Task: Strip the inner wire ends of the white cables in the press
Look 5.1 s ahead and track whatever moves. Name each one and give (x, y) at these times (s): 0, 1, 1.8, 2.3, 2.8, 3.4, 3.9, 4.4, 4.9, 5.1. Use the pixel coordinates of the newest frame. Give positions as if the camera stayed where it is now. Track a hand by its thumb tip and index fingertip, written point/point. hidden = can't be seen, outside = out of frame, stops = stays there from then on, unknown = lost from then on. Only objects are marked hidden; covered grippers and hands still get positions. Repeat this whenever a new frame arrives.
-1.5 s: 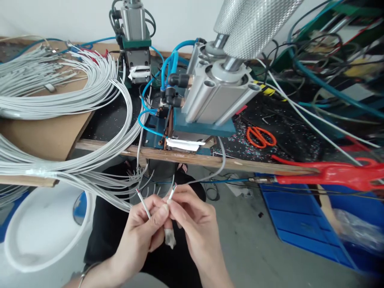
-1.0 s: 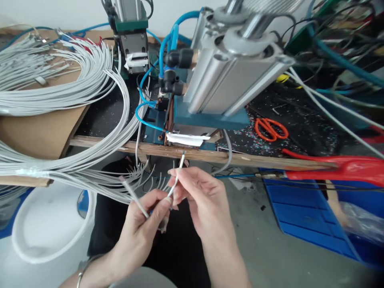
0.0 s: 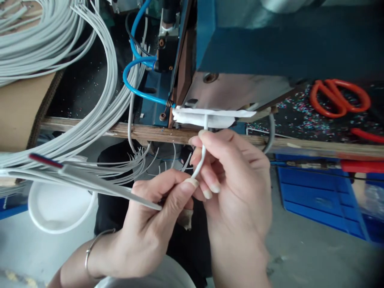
white cable: (203, 156) (205, 156) (205, 156) (186, 186) (186, 196) (187, 201) (182, 207) (174, 168) (174, 168) hidden
white cable: (114, 189) (116, 185) (123, 179) (140, 202) (141, 206) (144, 202) (149, 199) (147, 188) (170, 232) (190, 235)
left hand: (194, 178)/(200, 207) (197, 176)/(200, 206) (198, 175)/(203, 205) (179, 196)/(178, 217) (178, 205)/(175, 223) (178, 205)/(180, 215) (187, 209)/(198, 205) (176, 193)/(176, 198) (198, 239)/(190, 237) (195, 246)/(190, 252)
right hand: (202, 129)/(199, 148) (202, 125)/(201, 148) (203, 127)/(199, 146) (186, 175)/(184, 187) (185, 191)/(181, 202) (190, 196)/(184, 201) (184, 207)/(173, 219) (233, 191)/(249, 179) (181, 214)/(184, 229) (198, 229)/(211, 252)

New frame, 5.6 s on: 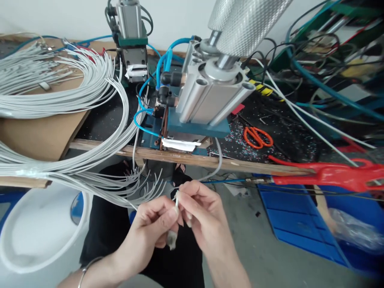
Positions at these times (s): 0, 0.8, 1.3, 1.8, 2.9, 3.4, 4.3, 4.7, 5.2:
white cable: (177, 205) (180, 213) (172, 193) (174, 176) (180, 168) (179, 168) (179, 168) (178, 172) (173, 192)
left hand: (178, 206)/(177, 225) (179, 214)/(178, 235) (172, 195)/(175, 213) (166, 188)/(169, 204) (173, 178)/(176, 192) (172, 177)/(177, 190) (172, 177)/(176, 190) (169, 185)/(171, 200) (163, 202)/(165, 214)
right hand: (180, 191)/(184, 206) (181, 206)/(191, 217) (173, 190)/(171, 192) (176, 162)/(172, 168) (182, 152)/(179, 160) (180, 150)/(178, 160) (181, 151)/(177, 159) (179, 158)/(175, 164) (174, 186)/(170, 187)

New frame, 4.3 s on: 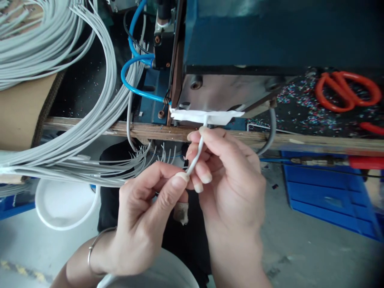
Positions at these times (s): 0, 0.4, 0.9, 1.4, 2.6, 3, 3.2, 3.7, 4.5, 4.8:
bundle of white cables: (60, 150) (60, 150) (60, 150) (60, 150) (74, 129) (97, 125) (103, 129) (84, 111) (164, 170) (167, 168)
white cable: (197, 157) (194, 164) (186, 187) (171, 189) hidden hidden hidden hidden hidden hidden
left hand: (184, 172)/(190, 193) (180, 183)/(183, 203) (171, 198)/(174, 211) (133, 182)/(135, 178) (2, 112)/(26, 107) (57, 169)/(52, 157) unknown
right hand: (202, 126)/(194, 141) (197, 139)/(191, 151) (187, 182)/(181, 186) (193, 182)/(189, 187) (106, 245)/(116, 215) unknown

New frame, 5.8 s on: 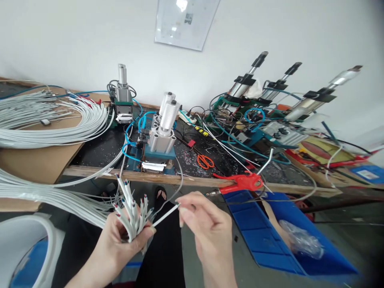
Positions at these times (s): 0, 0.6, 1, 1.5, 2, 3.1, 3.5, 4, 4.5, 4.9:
bundle of white cables: (131, 220) (133, 222) (135, 208) (136, 207) (135, 205) (130, 203) (131, 201) (134, 207) (135, 205) (137, 210)
white cable: hidden hidden hidden hidden hidden hidden (151, 201) (152, 208) (151, 208) (153, 217)
orange-handled scissors: (203, 161) (203, 161) (203, 161) (207, 162) (183, 231) (206, 220) (200, 215) (181, 216) (204, 175) (207, 172)
left hand: (155, 227)/(145, 234) (158, 227)/(148, 239) (156, 215)/(156, 230) (156, 207)/(161, 217) (154, 205)/(157, 216) (151, 208)/(156, 213) (147, 209)/(146, 216) (149, 216)/(141, 224) (149, 215)/(143, 223) (150, 224)/(144, 230)
right hand: (181, 206)/(178, 204) (179, 207)/(184, 218) (195, 170)/(191, 176) (203, 158)/(206, 159) (165, 229)/(187, 229) (182, 204)/(200, 224) (174, 205)/(175, 213) (166, 202)/(165, 209) (193, 167)/(199, 178) (197, 166)/(201, 176)

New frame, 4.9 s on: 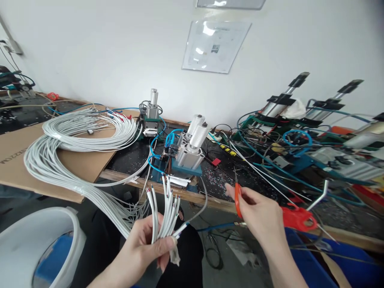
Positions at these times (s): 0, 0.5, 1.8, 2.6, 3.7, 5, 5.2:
bundle of white cables: (164, 220) (162, 213) (154, 209) (155, 206) (153, 176) (159, 178) (159, 178)
white cable: (179, 230) (177, 219) (176, 213) (176, 209) (181, 195) (179, 190) (179, 190)
orange-handled scissors: (238, 196) (231, 185) stops
left hand: (178, 236)/(170, 242) (175, 224)/(169, 232) (175, 214)/(170, 231) (175, 208)/(170, 223) (162, 177)/(161, 191) (164, 181)/(162, 192) (166, 184)/(163, 192)
right hand: (225, 187)/(230, 200) (205, 202)/(203, 204) (178, 204)/(184, 214) (178, 202)/(181, 208) (182, 189)/(182, 198) (180, 184)/(182, 194) (180, 185)/(182, 194)

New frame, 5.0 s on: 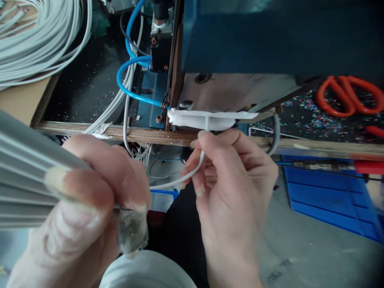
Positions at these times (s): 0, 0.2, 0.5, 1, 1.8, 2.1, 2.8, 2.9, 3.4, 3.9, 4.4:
bundle of white cables: hidden hidden hidden hidden (129, 175) (138, 189) (140, 197) (138, 193) (145, 200) (104, 174) hidden
white cable: (195, 170) (195, 170) (194, 171) (190, 181) (169, 167) (173, 198) (174, 207) (173, 201) (179, 216) (172, 190) (207, 207)
right hand: (198, 129)/(202, 159) (198, 130)/(204, 160) (196, 129)/(202, 157) (191, 144)/(195, 169) (194, 192)/(204, 222) (184, 188)/(184, 194) (184, 195)/(189, 213) (192, 190)/(181, 207) (178, 210)/(197, 218) (167, 201)/(154, 197) (208, 148)/(203, 172)

